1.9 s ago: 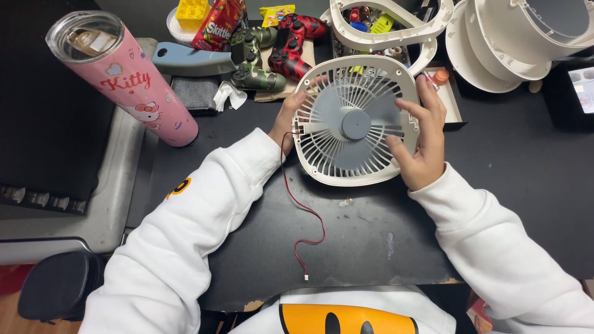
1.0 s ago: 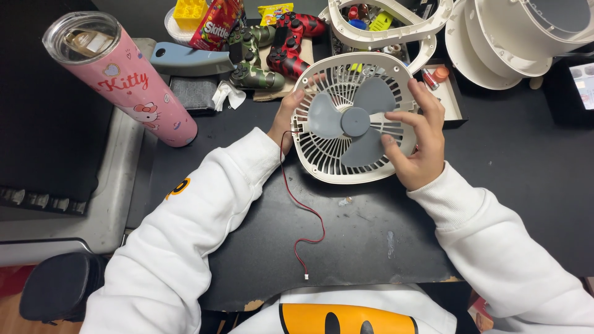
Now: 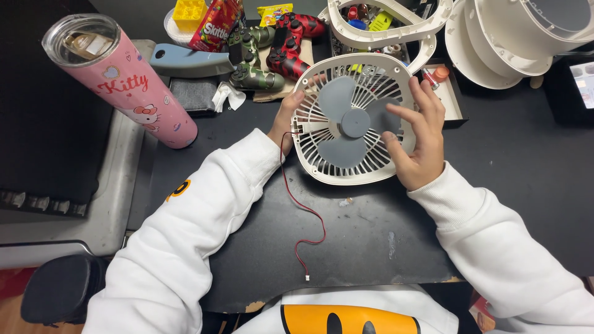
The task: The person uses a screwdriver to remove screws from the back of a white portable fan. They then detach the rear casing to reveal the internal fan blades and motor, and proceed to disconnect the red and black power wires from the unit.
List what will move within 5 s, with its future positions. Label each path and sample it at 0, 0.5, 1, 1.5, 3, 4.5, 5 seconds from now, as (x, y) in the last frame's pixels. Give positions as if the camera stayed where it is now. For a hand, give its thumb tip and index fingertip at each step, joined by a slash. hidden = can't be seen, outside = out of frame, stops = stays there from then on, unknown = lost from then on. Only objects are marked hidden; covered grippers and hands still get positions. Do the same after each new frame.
right hand: (387, 132)/(388, 106) (386, 137)/(392, 103) (382, 166)/(365, 164) (389, 136)/(389, 112) (382, 133)/(387, 109) (382, 139)/(395, 104) (391, 148)/(394, 142)

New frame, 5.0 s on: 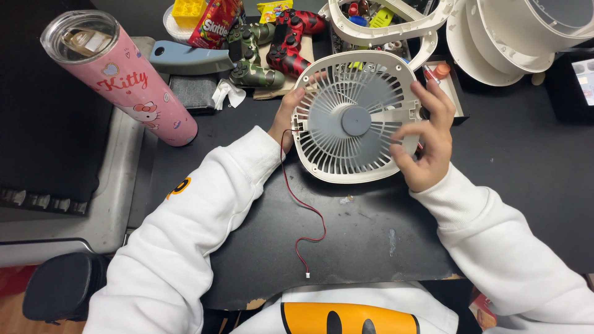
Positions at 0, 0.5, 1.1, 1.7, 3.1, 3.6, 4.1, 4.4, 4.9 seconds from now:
right hand: (391, 146)/(394, 140) (392, 126)/(403, 93) (382, 145)/(387, 111) (371, 162)/(361, 118) (419, 165)/(384, 166) (374, 137)/(390, 111) (398, 133)/(427, 82) (394, 136)/(421, 85) (381, 136)/(393, 107)

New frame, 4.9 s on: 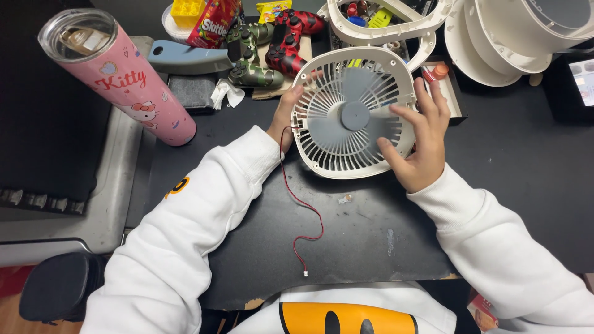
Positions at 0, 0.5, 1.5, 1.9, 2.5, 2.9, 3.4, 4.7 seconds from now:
right hand: (379, 136)/(391, 107) (398, 165)/(380, 173) (393, 154)/(385, 133) (383, 143)/(380, 122) (376, 140)/(391, 107) (395, 160)/(387, 159) (401, 140)/(385, 140) (380, 145)/(397, 106)

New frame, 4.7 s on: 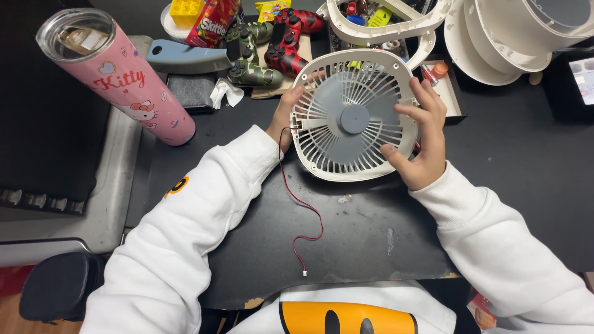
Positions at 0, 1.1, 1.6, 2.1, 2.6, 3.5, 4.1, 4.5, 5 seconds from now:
right hand: (379, 144)/(396, 106) (388, 131)/(379, 126) (379, 136)/(394, 100) (387, 154)/(375, 130) (396, 156)/(392, 170) (411, 151)/(386, 172) (375, 142)/(386, 108) (407, 153)/(378, 162) (380, 137)/(389, 102)

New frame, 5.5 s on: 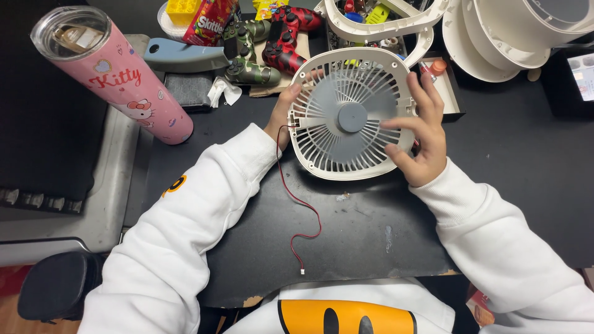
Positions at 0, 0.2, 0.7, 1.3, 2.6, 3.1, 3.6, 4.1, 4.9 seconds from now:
right hand: (385, 145)/(380, 124) (373, 141)/(388, 100) (399, 150)/(378, 169) (383, 130)/(392, 105) (385, 153)/(380, 145) (380, 137)/(398, 94) (367, 142)/(389, 107) (393, 153)/(382, 155) (398, 157)/(382, 156)

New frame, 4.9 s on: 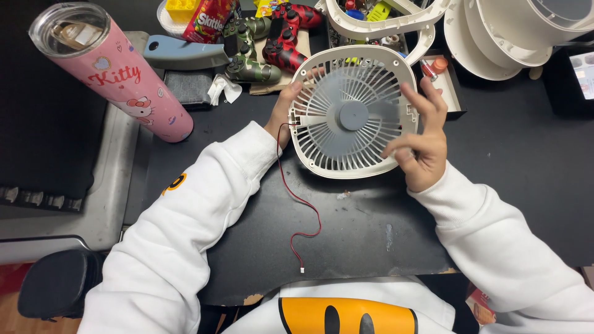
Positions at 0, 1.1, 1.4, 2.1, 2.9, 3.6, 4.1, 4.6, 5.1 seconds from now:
right hand: (398, 156)/(382, 154) (390, 146)/(380, 125) (376, 134)/(389, 98) (373, 143)/(386, 106) (399, 153)/(380, 165) (386, 132)/(380, 113) (357, 153)/(372, 115) (367, 149)/(381, 112) (380, 127)/(388, 96)

